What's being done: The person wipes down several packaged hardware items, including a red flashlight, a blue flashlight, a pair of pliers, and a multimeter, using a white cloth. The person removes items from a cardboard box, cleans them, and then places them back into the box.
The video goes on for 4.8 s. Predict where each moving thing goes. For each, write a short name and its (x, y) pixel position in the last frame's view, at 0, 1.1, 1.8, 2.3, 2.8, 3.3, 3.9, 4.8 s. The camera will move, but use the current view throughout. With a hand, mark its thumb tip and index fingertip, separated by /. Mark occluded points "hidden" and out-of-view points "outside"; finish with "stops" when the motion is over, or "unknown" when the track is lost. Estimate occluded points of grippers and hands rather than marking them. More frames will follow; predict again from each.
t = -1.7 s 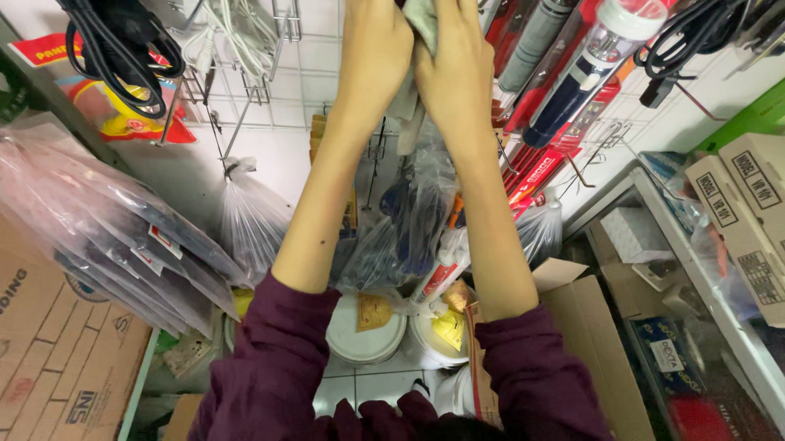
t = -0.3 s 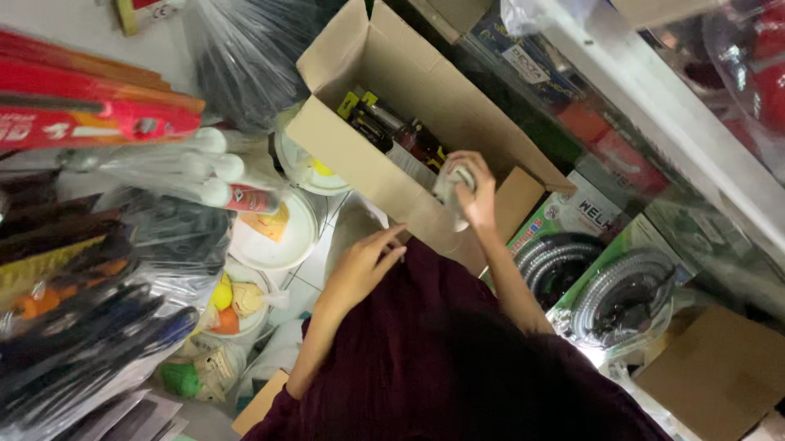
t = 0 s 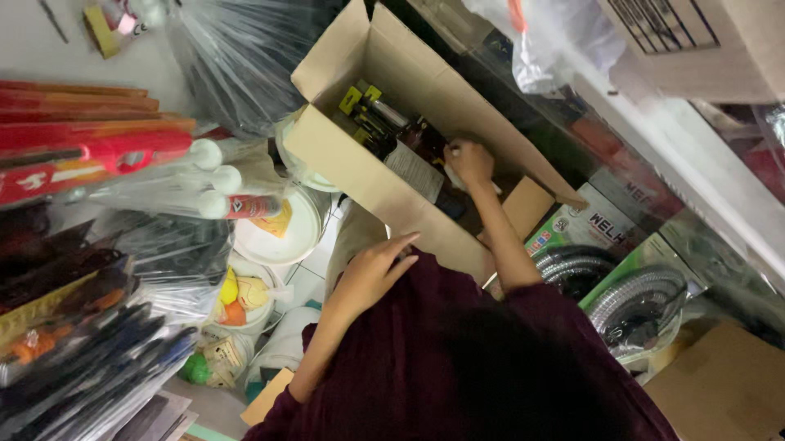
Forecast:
white cloth: (455, 169) (392, 152) (441, 145) (574, 240) (495, 394) (245, 439) (278, 386) outside
blue flashlight in orange blister pack: (413, 172) (413, 172) (422, 137) (458, 297) (292, 346) (227, 437) outside outside
left hand: (414, 260)/(417, 232) (407, 247)/(405, 223) (400, 242)/(400, 216) (364, 270)/(383, 218) (265, 382)/(269, 286) outside/(178, 377) outside/(230, 427) outside/(167, 384)
right hand: (444, 150)/(450, 144) (383, 163)/(388, 119) (435, 151)/(440, 133) (545, 267)/(533, 243) (577, 392)/(560, 292) (222, 408)/(222, 393) (267, 361)/(299, 342) outside

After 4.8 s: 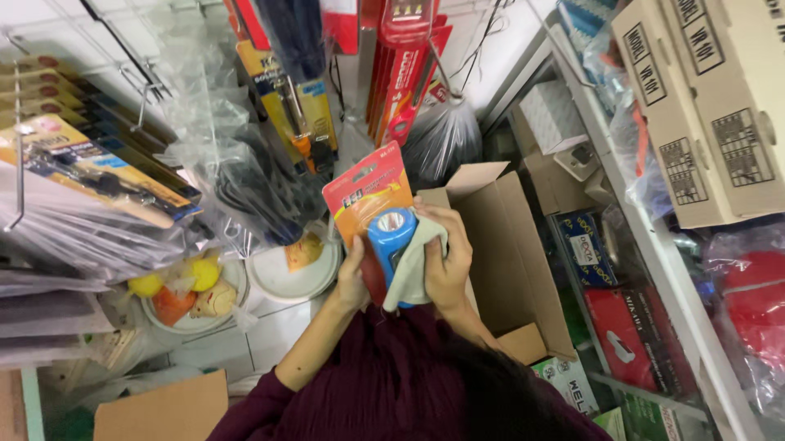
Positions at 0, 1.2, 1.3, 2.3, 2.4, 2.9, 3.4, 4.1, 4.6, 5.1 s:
white cloth: (415, 261) (381, 269) (384, 270) (404, 307) (412, 304) (488, 206) (410, 246) (466, 187) (452, 202) (414, 273)
blue flashlight in orange blister pack: (383, 229) (357, 245) (358, 245) (341, 246) (341, 246) (381, 252) (386, 295) (414, 270) (405, 257) (382, 244)
left hand: (357, 235)/(389, 210) (364, 294)/(337, 220) (371, 299)/(334, 218) (295, 255)/(344, 211) (296, 249)/(338, 210) (348, 239)/(410, 225) (391, 258)/(398, 262) (387, 246)/(386, 268) (384, 232)/(382, 253) (346, 217)/(353, 243)
right hand: (430, 231)/(422, 215) (364, 266)/(382, 223) (365, 267)/(387, 230) (426, 319)/(410, 265) (426, 297)/(411, 256) (414, 219)/(418, 184) (410, 213)/(421, 214) (494, 189)/(468, 176) (462, 216)/(442, 203) (428, 266)/(423, 237)

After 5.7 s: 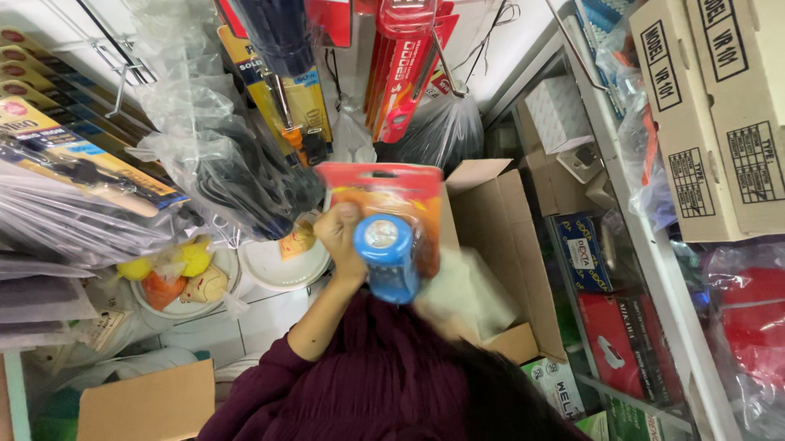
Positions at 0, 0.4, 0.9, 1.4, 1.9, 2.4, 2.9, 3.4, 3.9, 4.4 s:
white cloth: (466, 292) (428, 259) (511, 282) (492, 247) (508, 242) (470, 264) (549, 195) (605, 57) (589, 50) (599, 11)
blue flashlight in orange blister pack: (386, 233) (389, 206) (364, 207) (393, 228) (421, 263) (427, 211) (499, 129) (535, 1) (493, 8) outside
left hand: (347, 207)/(353, 227) (377, 236)/(359, 189) (366, 206)/(381, 188) (390, 230)/(395, 210) (437, 272)/(438, 229) (430, 234)/(400, 177) (454, 203)/(421, 96) (503, 142)/outside (481, 151)/(413, 17) (467, 98)/(450, 17)
right hand: (444, 255)/(434, 236) (419, 259)/(434, 245) (463, 269)/(472, 243) (478, 226)/(492, 202) (481, 200)/(511, 176) (473, 222)/(496, 198) (510, 117)/(534, 96) (561, 14)/outside (548, 12)/outside (551, 13)/outside

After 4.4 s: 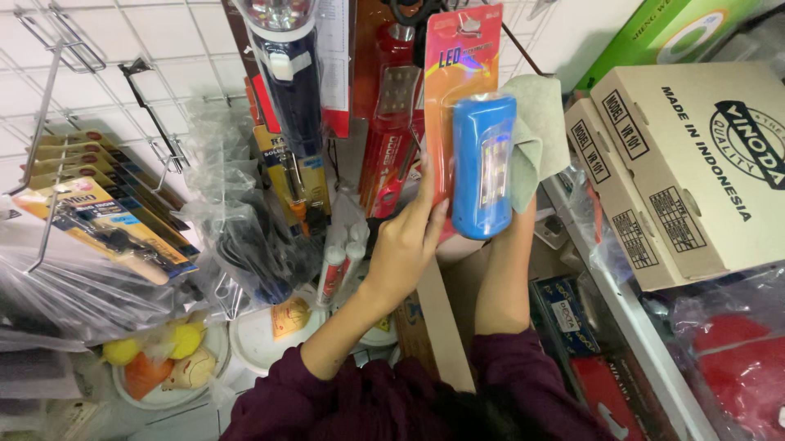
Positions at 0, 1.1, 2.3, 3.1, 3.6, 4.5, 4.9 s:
white cloth: (535, 135) (543, 233) (547, 166) (511, 118) (510, 139) (508, 156) (477, 210)
blue flashlight in orange blister pack: (470, 126) (496, 154) (485, 176) (473, 136) (445, 114) (423, 112) (439, 114)
left hand: (444, 208)/(423, 157) (430, 197)/(432, 158) (436, 245)/(437, 204) (451, 199)/(452, 146) (407, 146)/(393, 115) (386, 143)/(377, 123) (437, 187)/(419, 146)
right hand: (499, 138)/(510, 122) (547, 196)/(565, 180) (487, 153)/(503, 132) (457, 103)/(470, 82) (491, 113)/(504, 101) (506, 126)/(518, 114) (495, 179)/(514, 159)

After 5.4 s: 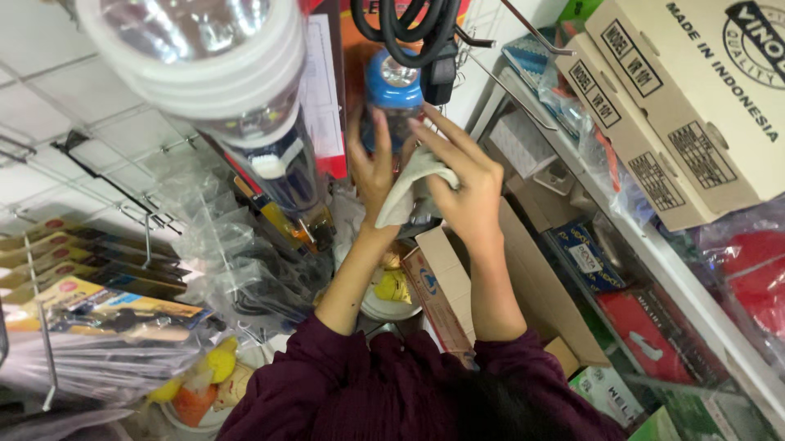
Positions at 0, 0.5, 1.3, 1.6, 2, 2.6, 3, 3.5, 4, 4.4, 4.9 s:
white cloth: (415, 184) (471, 261) (486, 273) (502, 266) (501, 270) (514, 284) (591, 271) (585, 254) (537, 274) (509, 287) (546, 266)
blue flashlight in orange blister pack: (395, 80) (406, 103) stops
packaged yellow-and-black pliers: hidden hidden (542, 274) (532, 274) (521, 273) (504, 272) (572, 252) (549, 283) (507, 312) (503, 319) (505, 301)
packaged yellow-and-black pliers: hidden hidden hidden hidden hidden hidden (618, 287) (641, 297) (553, 316) (557, 319) (563, 323)
left hand: (415, 140)/(377, 110) (437, 288)/(423, 248) (501, 289)/(497, 271) (494, 302)/(490, 284) (498, 308)/(495, 289) (496, 295)/(494, 278) (535, 276)/(530, 239) (531, 267)/(526, 270) (516, 278)/(508, 290) (489, 285)/(490, 295) (472, 260)/(500, 266)
right hand: (439, 171)/(421, 125) (488, 247)/(492, 245) (488, 289)/(500, 265) (508, 269)/(509, 246) (498, 267)/(492, 255) (509, 273)/(514, 272) (585, 258)/(595, 255) (580, 230)/(580, 228) (526, 255)/(523, 254) (495, 274)/(485, 272) (556, 249)/(537, 240)

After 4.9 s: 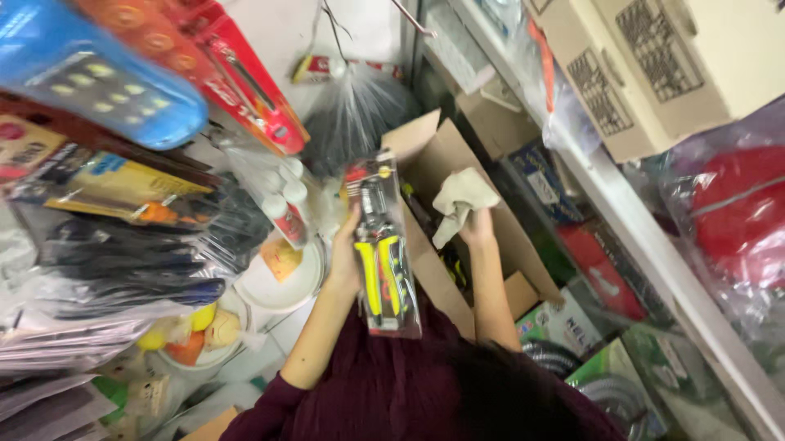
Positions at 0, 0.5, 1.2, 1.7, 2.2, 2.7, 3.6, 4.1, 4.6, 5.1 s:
white cloth: (462, 201) (350, 206) (386, 197) (307, 224) (359, 242) (395, 215) (396, 231) (370, 233) (428, 171) (439, 167)
packaged yellow-and-black pliers: (381, 245) (327, 189) (364, 243) (267, 211) (158, 264) (332, 222) (268, 249) (327, 230) (370, 201) (373, 241)
left hand: (354, 200)/(389, 205) (322, 218)/(356, 186) (378, 258)/(385, 209) (296, 232)/(304, 197) (148, 289)/(173, 191) (327, 227)/(329, 210) (253, 252)/(268, 258) (325, 238)/(333, 238) (378, 245)/(358, 223) (367, 276)/(355, 256)
right hand: (472, 181)/(455, 172) (345, 248)/(360, 211) (389, 158)/(394, 175) (326, 249)/(332, 213) (383, 243)/(370, 237) (374, 243)/(372, 195) (384, 242)/(383, 221) (358, 264)/(385, 188) (414, 176)/(428, 129) (407, 162)/(423, 152)

